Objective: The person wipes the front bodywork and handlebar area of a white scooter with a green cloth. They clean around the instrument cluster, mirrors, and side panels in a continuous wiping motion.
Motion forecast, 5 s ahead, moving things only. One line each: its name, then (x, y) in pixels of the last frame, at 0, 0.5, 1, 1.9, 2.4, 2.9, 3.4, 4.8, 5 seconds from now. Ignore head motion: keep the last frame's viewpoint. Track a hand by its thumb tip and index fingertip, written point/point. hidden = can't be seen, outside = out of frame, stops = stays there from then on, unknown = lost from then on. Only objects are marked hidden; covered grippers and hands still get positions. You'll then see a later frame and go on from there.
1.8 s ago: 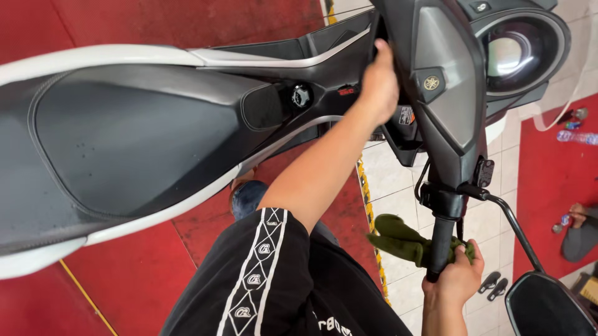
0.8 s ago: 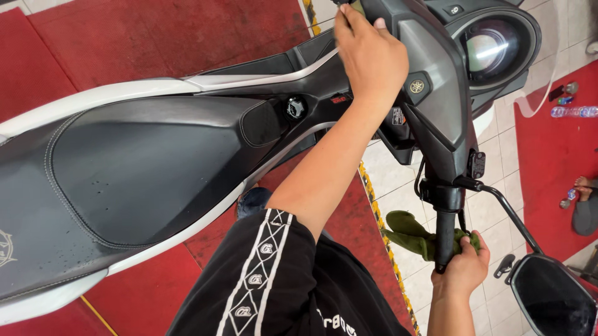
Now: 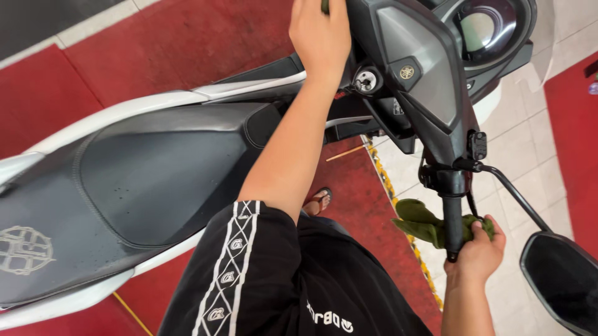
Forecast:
large green microfiber cloth: (432, 228) (430, 226) (430, 224) (430, 225) (431, 223) (424, 224) (423, 226) (386, 227) (401, 226)
small dark olive wiping pad: (325, 7) (339, 23) (352, 36) (358, 27) (374, 44) (356, 75) (358, 27) (392, 78) (405, 80)
left hand: outside (347, 23)/(331, 4) (369, 49)/(348, 22) (354, 54)/(371, 16) (375, 64)/(378, 31) (362, 91)/(358, 73) (388, 41)/(344, 24) (390, 93)/(393, 67) (400, 96)/(404, 70)
right hand: (479, 223)/(486, 214) (478, 224)/(486, 216) (478, 225)/(486, 217) (475, 222)/(485, 213) (472, 225)/(483, 217) (473, 227)/(482, 219) (471, 227)/(480, 222) (434, 234)/(443, 228) (441, 235)/(450, 230)

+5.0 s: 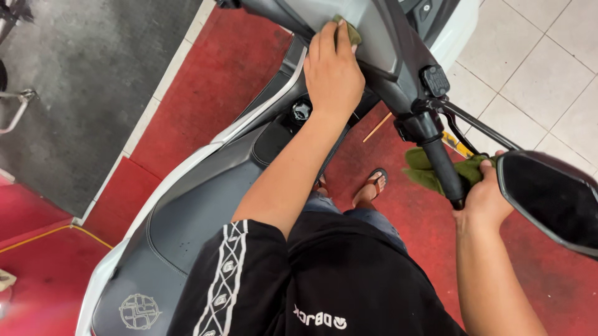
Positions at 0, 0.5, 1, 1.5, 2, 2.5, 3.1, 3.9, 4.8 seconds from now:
large green microfiber cloth: (437, 173) (438, 172) (423, 199) (334, 169) (320, 172) (311, 51) (368, 65) (333, 51) (370, 105)
small dark olive wiping pad: (347, 31) (339, 45) (321, 108) (336, 125) (316, 49) (380, 177) (442, 214) (480, 233) (503, 136)
left hand: (352, 49)/(340, 22) (338, 66)/(344, 37) (313, 112)/(315, 104) (336, 153)/(330, 138) (327, 161)/(307, 144) (332, 63)/(315, 38) (384, 78)/(365, 55) (297, 2)/(308, 11) (408, 106)/(383, 98)
right hand: (487, 163)/(497, 154) (488, 162)/(485, 164) (447, 187)/(451, 178) (335, 133)/(342, 134) (334, 54)/(330, 47) (381, 180)/(381, 172) (440, 215)/(439, 203) (478, 237)/(481, 224) (495, 141)/(501, 124)

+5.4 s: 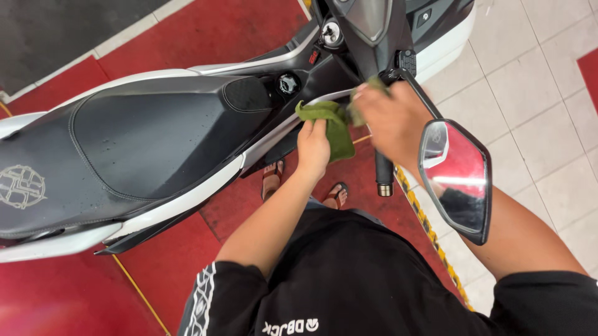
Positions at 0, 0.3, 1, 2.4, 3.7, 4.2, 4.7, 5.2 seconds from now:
large green microfiber cloth: (327, 129) (323, 149) (310, 152) (257, 162) (267, 152) (271, 150) (271, 148) (277, 153)
small dark olive wiping pad: (366, 98) (458, 80) (391, 118) (346, 136) (392, 118) (388, 113) (341, 123) (356, 119)
left hand: (321, 118)/(331, 113) (312, 143)/(320, 138) (302, 139)/(312, 136) (255, 145)/(267, 149) (264, 133)/(275, 137) (267, 131)/(278, 136) (267, 124)/(280, 127) (272, 130)/(284, 131)
right hand: (377, 112)/(362, 97) (447, 93)/(437, 78) (395, 135)/(398, 110) (346, 127)/(340, 127) (394, 116)/(385, 122) (388, 115)/(394, 120) (338, 129)/(348, 125) (375, 117)/(347, 131)

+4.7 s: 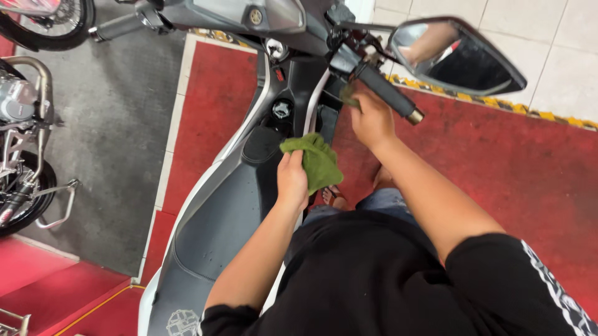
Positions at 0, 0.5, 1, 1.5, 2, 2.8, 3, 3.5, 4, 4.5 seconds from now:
large green microfiber cloth: (316, 161) (323, 160) (360, 135) (330, 74) (327, 86) (347, 85) (350, 86) (356, 84) (350, 98) (349, 94)
small dark olive wiping pad: (349, 95) (358, 81) (367, 65) (378, 46) (373, 30) (366, 13) (369, 7) (373, 11) (369, 25) (371, 26)
left hand: (298, 147)/(309, 141) (305, 147)/(314, 140) (338, 125)/(344, 117) (332, 74)/(323, 64) (324, 86)/(325, 85) (338, 86)/(344, 82) (340, 92)/(346, 83) (332, 87)/(340, 80) (345, 90)/(347, 105) (336, 94)/(345, 107)
right hand: (351, 102)/(356, 91) (370, 65)/(359, 95) (368, 79)/(357, 64) (385, 46)/(384, 38) (386, 33)/(375, 24) (370, 18)/(358, 7) (379, 19)/(361, 15) (379, 16)/(365, 10) (388, 17)/(366, 27) (377, 28)/(364, 24)

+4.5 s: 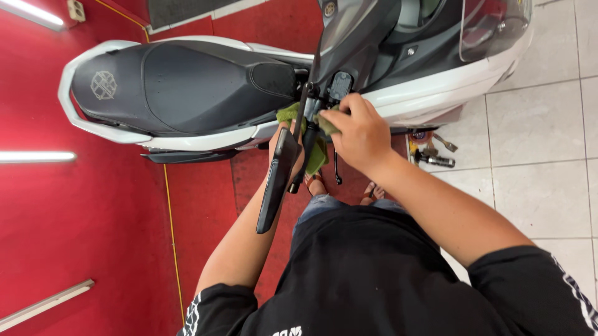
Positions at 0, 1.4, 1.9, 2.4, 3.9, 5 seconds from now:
large green microfiber cloth: (305, 133) (289, 103) (313, 132) (298, 146) (292, 127) (290, 129)
small dark olive wiping pad: (328, 121) (383, 126) (340, 107) (372, 91) (330, 83) (327, 88)
left hand: (297, 122)/(294, 136) (325, 115)/(305, 114) (295, 105)/(306, 114) (297, 140)/(296, 145) (310, 140)/(300, 146) (298, 132)/(300, 143)
right hand: (331, 128)/(323, 115) (377, 127)/(386, 122) (346, 113)/(346, 104) (368, 86)/(376, 85) (333, 98)/(328, 79) (332, 97)/(324, 91)

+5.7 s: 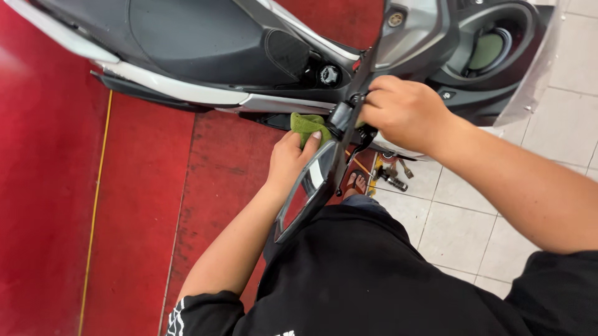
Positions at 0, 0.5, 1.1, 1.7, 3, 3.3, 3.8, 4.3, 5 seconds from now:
large green microfiber cloth: (309, 128) (309, 128) (291, 141) (271, 147) (292, 138) (295, 137) stops
small dark olive wiping pad: (363, 119) (370, 111) (376, 115) (396, 76) (392, 74) (443, 29) (456, 22) outside outside
left hand: (318, 135)/(313, 140) (316, 135)/(310, 142) (283, 133)/(293, 131) (263, 143)/(273, 140) (299, 139)/(302, 139) (302, 137)/(305, 140) (301, 137)/(302, 143) (303, 135)/(303, 147) (301, 134)/(303, 139)
right hand: (373, 115)/(362, 112) (379, 127)/(374, 116) (392, 125)/(377, 116) (404, 95)/(394, 73) (407, 83)/(400, 63) (445, 38)/(446, 17) (464, 47)/(444, 12) outside outside

